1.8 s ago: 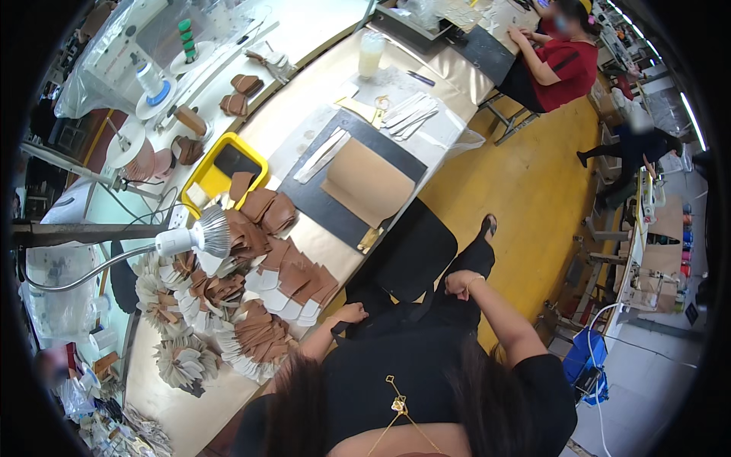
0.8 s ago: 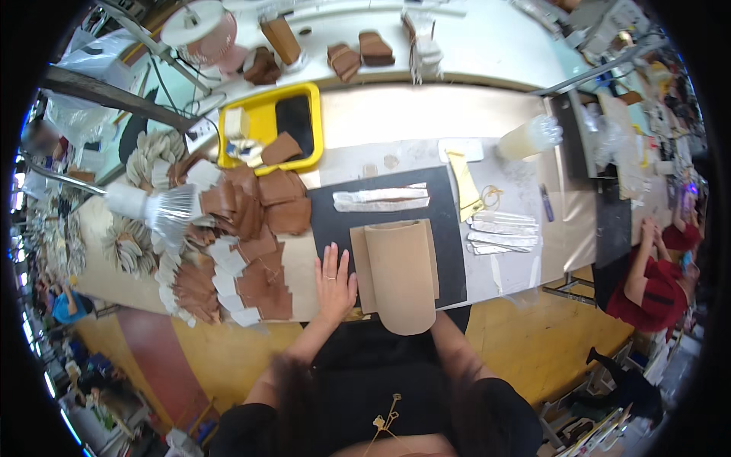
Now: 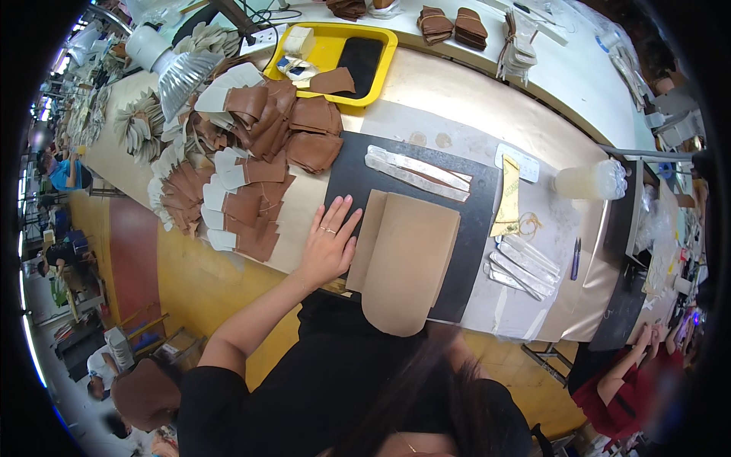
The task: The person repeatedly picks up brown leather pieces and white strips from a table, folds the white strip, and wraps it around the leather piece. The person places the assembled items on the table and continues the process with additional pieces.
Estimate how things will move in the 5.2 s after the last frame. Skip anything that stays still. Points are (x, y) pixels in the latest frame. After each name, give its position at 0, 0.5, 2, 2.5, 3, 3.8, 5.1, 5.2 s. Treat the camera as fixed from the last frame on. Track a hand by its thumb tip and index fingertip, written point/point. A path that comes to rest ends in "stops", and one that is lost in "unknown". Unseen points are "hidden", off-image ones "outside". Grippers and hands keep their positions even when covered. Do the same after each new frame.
brown leather strip with white tip: hidden hidden hidden hidden (194, 115) (180, 164) (417, 278) (428, 297)
white strip: hidden hidden hidden hidden hidden (549, 253) (517, 291) (523, 287)
left hand: (350, 239)/(357, 210) (351, 228)/(357, 204) (203, 140)/(195, 141) (189, 118)/(187, 118) (183, 105)/(188, 105) (143, 189)/(147, 172) (370, 274)/(371, 265) (383, 294)/(384, 286)
right hand: (424, 296)/(427, 287) (409, 289)/(411, 278) (555, 239)/(559, 240) (556, 225)/(560, 217) (562, 224)/(567, 219) (575, 243)/(573, 231) (528, 268)/(530, 267) (533, 266)/(533, 266)

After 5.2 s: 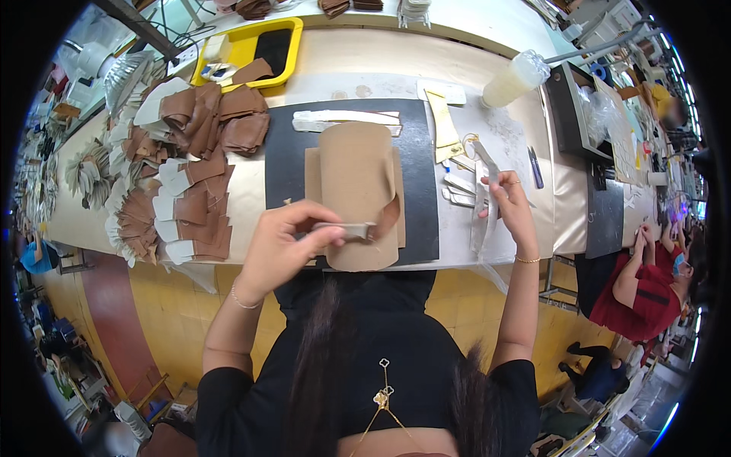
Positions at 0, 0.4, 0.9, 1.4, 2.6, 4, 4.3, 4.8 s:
brown leather strip with white tip: (386, 219) (372, 234) (386, 220) (370, 226) hidden (367, 217) (366, 219) (358, 217)
white strip: (492, 206) (511, 191) (418, 195) (371, 217) (358, 220) (368, 224) (366, 223) (357, 222)
left hand: (338, 230)/(337, 222) (336, 218)/(335, 210) (346, 213)/(353, 213) (317, 201)/(336, 224) unknown
right hand: (493, 181)/(494, 182) (512, 173)/(508, 166) (422, 190)/(424, 187) (381, 209)/(390, 213) (355, 214)/(374, 218) (377, 219)/(397, 214) (387, 228)/(401, 216) (390, 211)/(401, 218)

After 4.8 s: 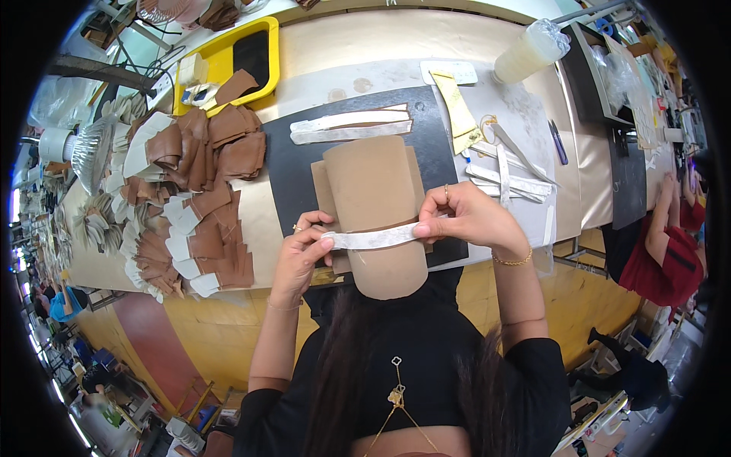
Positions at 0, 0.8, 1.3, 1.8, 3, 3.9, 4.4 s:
brown leather strip with white tip: (379, 228) (372, 229) (368, 228) (333, 238) (368, 227) (373, 219) (378, 216)
white strip: (379, 239) (372, 237) (368, 236) (337, 239) (367, 234) (373, 226) (377, 223)
right hand: (413, 228)/(425, 231) (421, 219)/(418, 227) (416, 221)/(414, 223) (373, 295)/(370, 241) (369, 300)/(393, 223) (388, 258)/(433, 204) (472, 208)/(494, 177)

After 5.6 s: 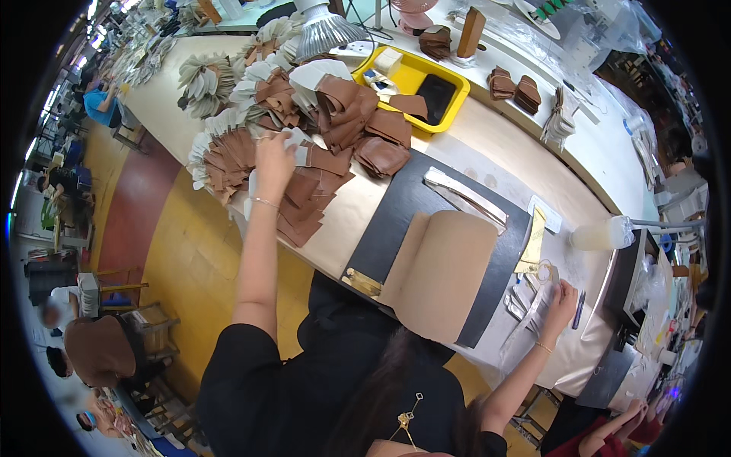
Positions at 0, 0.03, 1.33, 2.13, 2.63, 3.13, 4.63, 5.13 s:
brown leather strip with white tip: hidden hidden (236, 103) (264, 218) (450, 295) (440, 284) (451, 291) (450, 292)
white strip: (551, 295) (551, 294) (566, 288) (564, 310) (557, 323) (442, 293) (450, 294) (451, 296)
left hand: (294, 145)/(289, 135) (292, 146)/(286, 135) (239, 100)/(232, 97) (233, 194)/(246, 165) (424, 273)/(421, 280) (415, 249)/(418, 285) (419, 282)/(419, 289) (418, 283)/(414, 289)
right hand: (559, 288)/(563, 282) (560, 287)/(564, 280) (566, 287)/(568, 285) (572, 282)/(573, 280) (561, 305)/(558, 302) (452, 290)/(454, 297) (455, 302)/(462, 299) (458, 298)/(466, 299)

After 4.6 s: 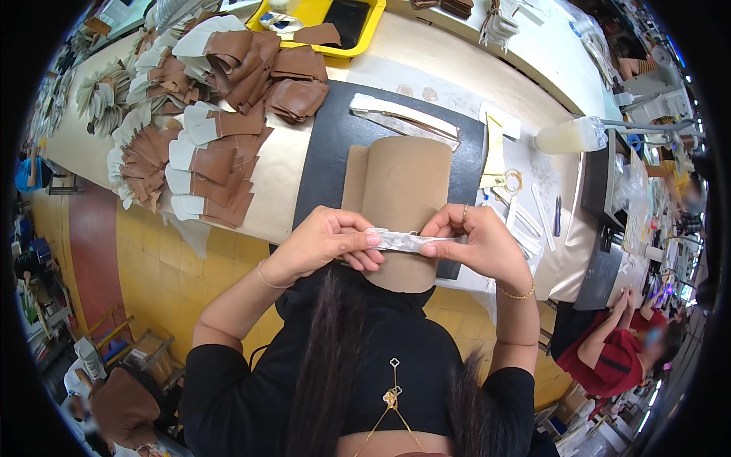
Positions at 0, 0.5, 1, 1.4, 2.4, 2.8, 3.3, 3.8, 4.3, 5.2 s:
brown leather strip with white tip: (415, 234) (412, 237) (407, 237) (394, 236) (375, 232) (379, 234) (406, 224) (401, 225) (393, 229) (390, 218)
white strip: (415, 242) (411, 246) (405, 244) (398, 244) (380, 240) (382, 241) (407, 231) (401, 231) (392, 237) (390, 224)
left hand: (375, 234)/(378, 241) (375, 234)/(373, 241) (370, 237)/(367, 241) (343, 233)/(344, 236) (340, 228)/(339, 231) (343, 228)/(343, 233) (341, 222)/(345, 228) (349, 225)/(352, 230) (354, 228)/(356, 234) (354, 227)/(350, 229)
right hand: (423, 246)/(431, 241) (425, 241)/(434, 239) (424, 243)/(443, 230) (441, 244)/(454, 233) (431, 233)/(427, 233) (435, 238)/(426, 240) (359, 291)/(363, 237) (396, 264)/(391, 237) (403, 252)/(440, 223) (389, 264)/(446, 219)

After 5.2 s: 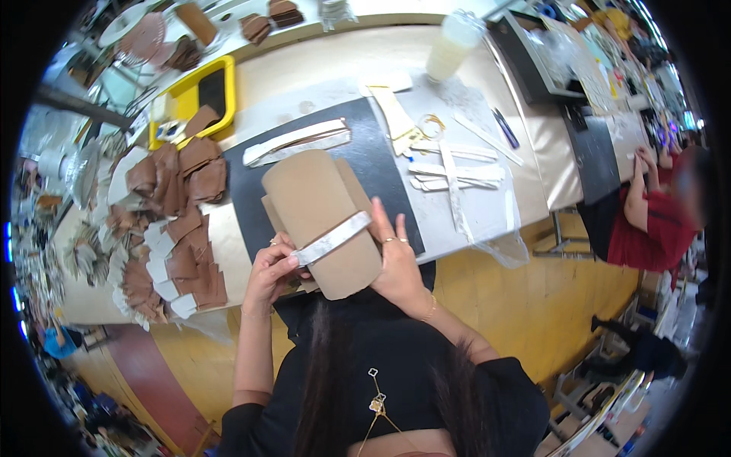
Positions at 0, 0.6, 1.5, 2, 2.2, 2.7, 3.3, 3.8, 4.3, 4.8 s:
brown leather strip with white tip: (331, 232) (339, 148) (296, 145) stops
white strip: (333, 238) (338, 141) (296, 141) stops
brown leather strip with white tip: hidden hidden (93, 211) (91, 204) (78, 221) (337, 332) (315, 245) (325, 251) (332, 250) (340, 240)
white strip: (489, 138) (489, 138) (479, 134) (490, 147) (481, 143) (460, 138) (333, 244) (322, 247) (322, 247) (331, 249)
left hand: (297, 258)/(299, 261) (276, 145)/(278, 158) (107, 213)/(100, 215) (94, 207)/(92, 210) (64, 219)/(63, 217) (246, 316)/(243, 300) (283, 239)/(308, 247) (279, 229)/(313, 244) (305, 246)/(315, 248) (301, 247)/(309, 253)
right hand: (346, 273)/(372, 205) (464, 171)/(476, 135) (490, 133)/(491, 127) (501, 114)/(507, 115) (499, 111)/(508, 115) (459, 137)/(462, 122) (353, 233)/(363, 229) (337, 239)/(350, 239) (334, 239)/(348, 241) (354, 247)/(362, 240)

